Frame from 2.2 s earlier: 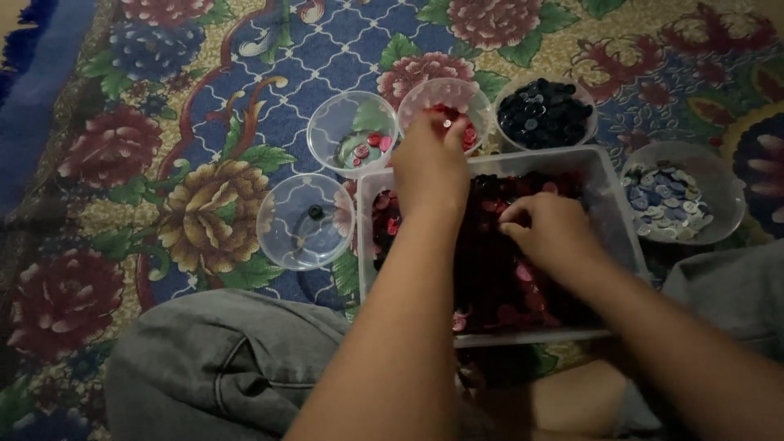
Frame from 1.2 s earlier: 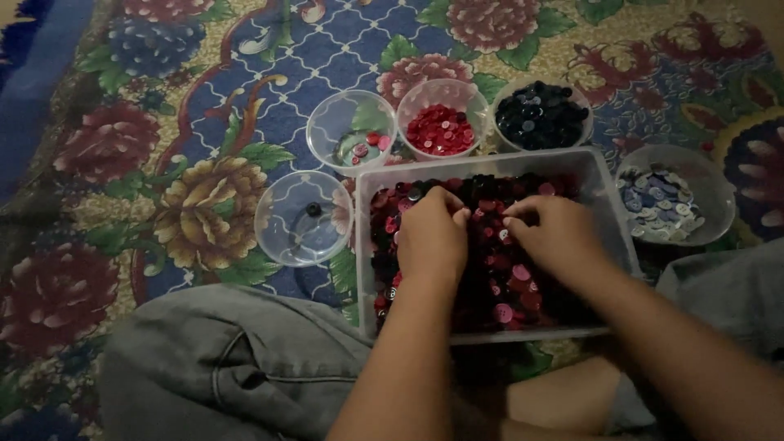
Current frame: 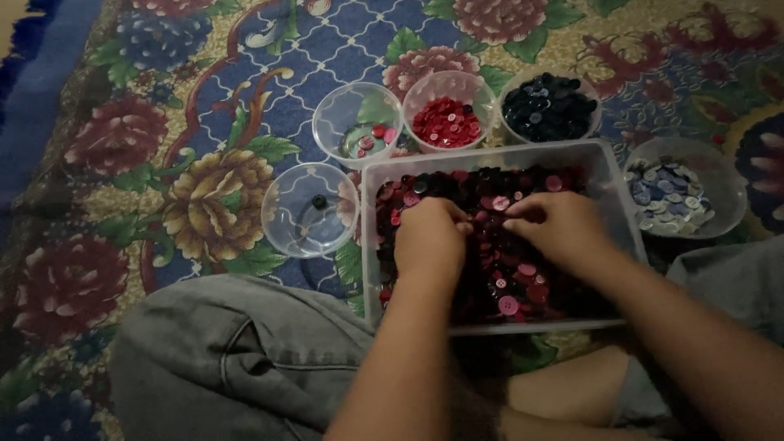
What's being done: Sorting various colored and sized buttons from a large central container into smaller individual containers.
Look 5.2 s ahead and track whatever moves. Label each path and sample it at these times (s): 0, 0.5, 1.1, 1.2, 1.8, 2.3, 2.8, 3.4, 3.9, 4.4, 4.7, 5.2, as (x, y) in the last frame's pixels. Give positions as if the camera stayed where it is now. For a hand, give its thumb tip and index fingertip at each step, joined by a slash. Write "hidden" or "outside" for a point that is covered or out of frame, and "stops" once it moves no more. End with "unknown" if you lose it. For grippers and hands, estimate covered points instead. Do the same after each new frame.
small black button: (468, 109) (468, 109) (468, 109) (468, 109) hidden hidden hidden hidden hidden hidden (462, 167) hidden
left hand: (460, 233)/(463, 225) (468, 210)/(465, 206) (456, 228)/(446, 231) (456, 185)/(448, 191) (461, 235)/(450, 221) (452, 245)/(450, 240) (434, 236)/(436, 229) (463, 123)/(456, 120) (454, 129)/(462, 113) (452, 112)/(447, 102) (474, 175)/(466, 168) (459, 256)/(461, 237)
right hand: (514, 229)/(513, 216) (527, 228)/(521, 213) (521, 225)/(517, 205) (527, 226)/(519, 204) (485, 249)/(484, 237) (509, 231)/(508, 223) (519, 231)/(518, 228) (494, 228)/(486, 211) (479, 213)/(471, 204) (494, 235)/(494, 224) (518, 241)/(510, 230) (500, 234)/(494, 221)

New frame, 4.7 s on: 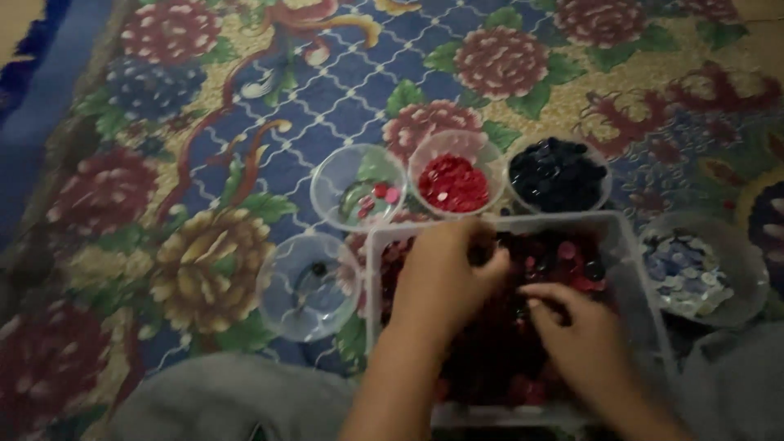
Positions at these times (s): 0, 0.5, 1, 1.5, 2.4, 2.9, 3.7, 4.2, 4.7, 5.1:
left hand: (498, 257)/(487, 245) (475, 330)/(476, 307) (460, 317)/(453, 297) (451, 314)/(456, 303) (514, 334)/(498, 315) (473, 289)/(467, 285) (446, 291)/(450, 267) (455, 297)/(447, 285) (479, 301)/(475, 326) (442, 298)/(434, 281)
right hand: (536, 311)/(526, 296) (517, 305)/(510, 287) (513, 316)/(513, 290) (502, 312)/(501, 301) (535, 329)/(493, 298) (556, 311)/(534, 298) (514, 317)/(502, 276) (555, 331)/(535, 307) (544, 362)/(500, 351) (620, 316)/(584, 284)

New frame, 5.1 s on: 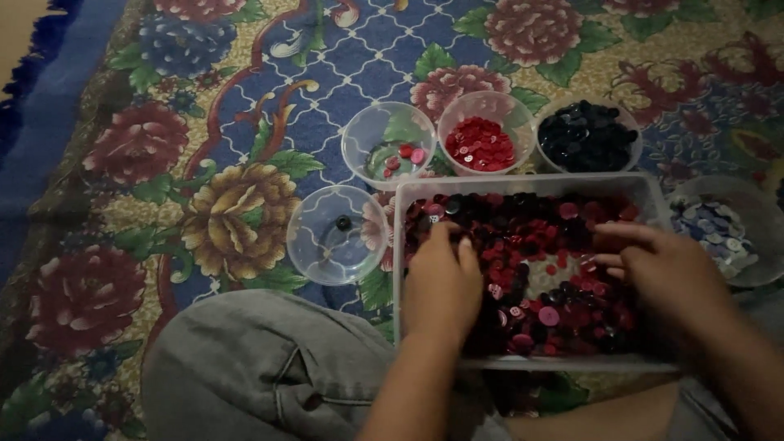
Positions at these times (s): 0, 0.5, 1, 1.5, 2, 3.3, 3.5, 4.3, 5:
left hand: (463, 247)/(456, 234) (502, 297)/(495, 287) (502, 288)/(484, 265) (477, 276)/(472, 256) (517, 249)/(511, 237) (519, 242)/(508, 243) (521, 243)/(515, 239) (515, 230)/(497, 216) (521, 258)/(512, 248)
right hand: (636, 265)/(601, 239) (546, 294)/(541, 281) (541, 286)/(540, 264) (541, 257)/(546, 235) (544, 259)/(547, 248) (568, 263)/(570, 256) (586, 260)/(585, 260) (532, 249)/(543, 220) (539, 273)/(537, 253)

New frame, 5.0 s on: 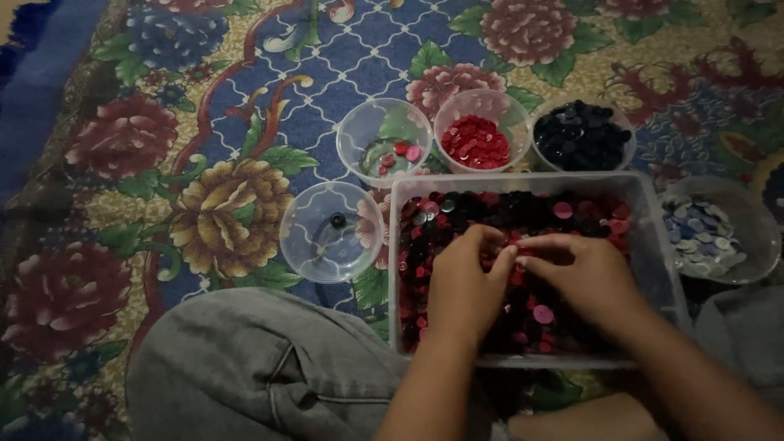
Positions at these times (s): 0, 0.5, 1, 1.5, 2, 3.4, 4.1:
left hand: (511, 253)/(501, 244) (469, 226)/(479, 227) (490, 241)/(489, 232) (471, 245)/(467, 225) (483, 258)/(484, 241) (488, 276)/(487, 257) (494, 266)/(484, 250)
right hand: (527, 269)/(525, 249) (530, 229)/(527, 216) (578, 204)/(558, 196) (585, 247)/(577, 234) (524, 279)/(516, 240) (528, 272)/(530, 263) (550, 194)/(548, 174)

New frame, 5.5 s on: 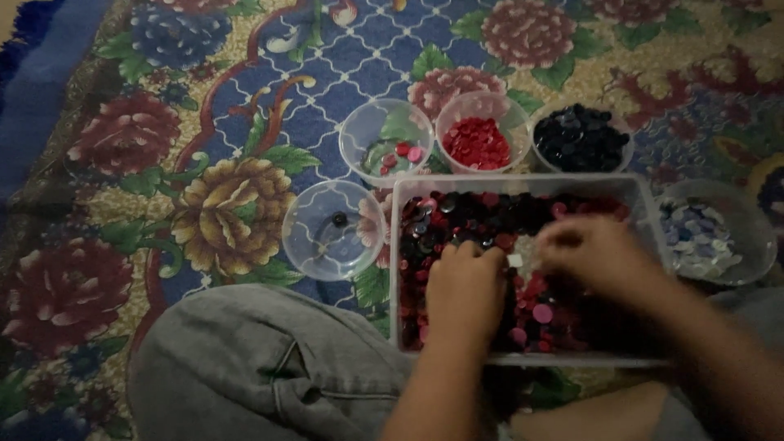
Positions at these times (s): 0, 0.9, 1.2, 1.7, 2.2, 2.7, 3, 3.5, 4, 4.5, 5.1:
left hand: (496, 275)/(496, 262) (510, 272)/(504, 275) (480, 236)/(468, 236) (477, 275)/(478, 279) (471, 267)/(471, 262) (483, 273)/(493, 269) (489, 269)/(485, 272) (479, 273)/(486, 268) (491, 270)/(480, 257) (504, 281)/(502, 277) (498, 283)/(502, 292)
right hand: (546, 258)/(541, 249) (572, 277)/(561, 267) (537, 298)/(526, 276) (522, 287)/(522, 268) (513, 291)/(506, 265) (516, 284)/(520, 265) (521, 289)/(522, 274) (516, 285)/(520, 278) (544, 202)/(543, 173) (528, 295)/(529, 279) (532, 282)/(531, 273)

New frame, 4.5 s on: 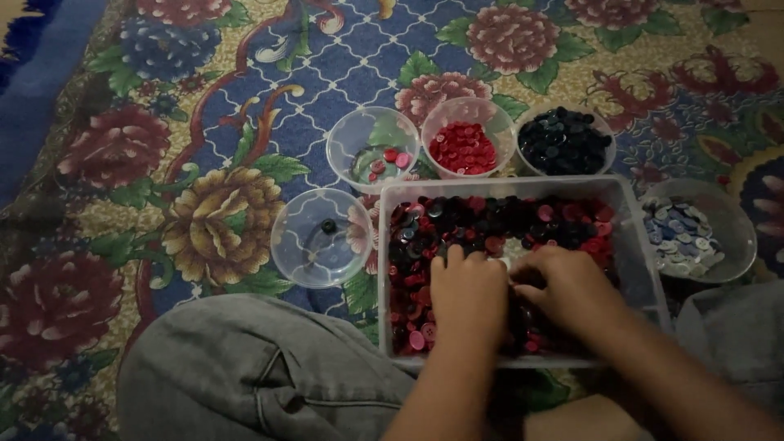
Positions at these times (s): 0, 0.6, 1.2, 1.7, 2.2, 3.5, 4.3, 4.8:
left hand: (492, 281)/(491, 277) (486, 283)/(490, 291) (469, 159)/(464, 157) (454, 245)/(437, 222) (483, 317)/(448, 263) (466, 262)/(469, 274) (483, 276)/(478, 275) (491, 294)/(490, 271)
right hand: (517, 294)/(518, 278) (520, 281)/(520, 272) (558, 212)/(559, 207) (493, 296)/(464, 271) (542, 327)/(551, 292) (530, 285)/(513, 248) (548, 276)/(531, 267) (540, 276)/(539, 245)

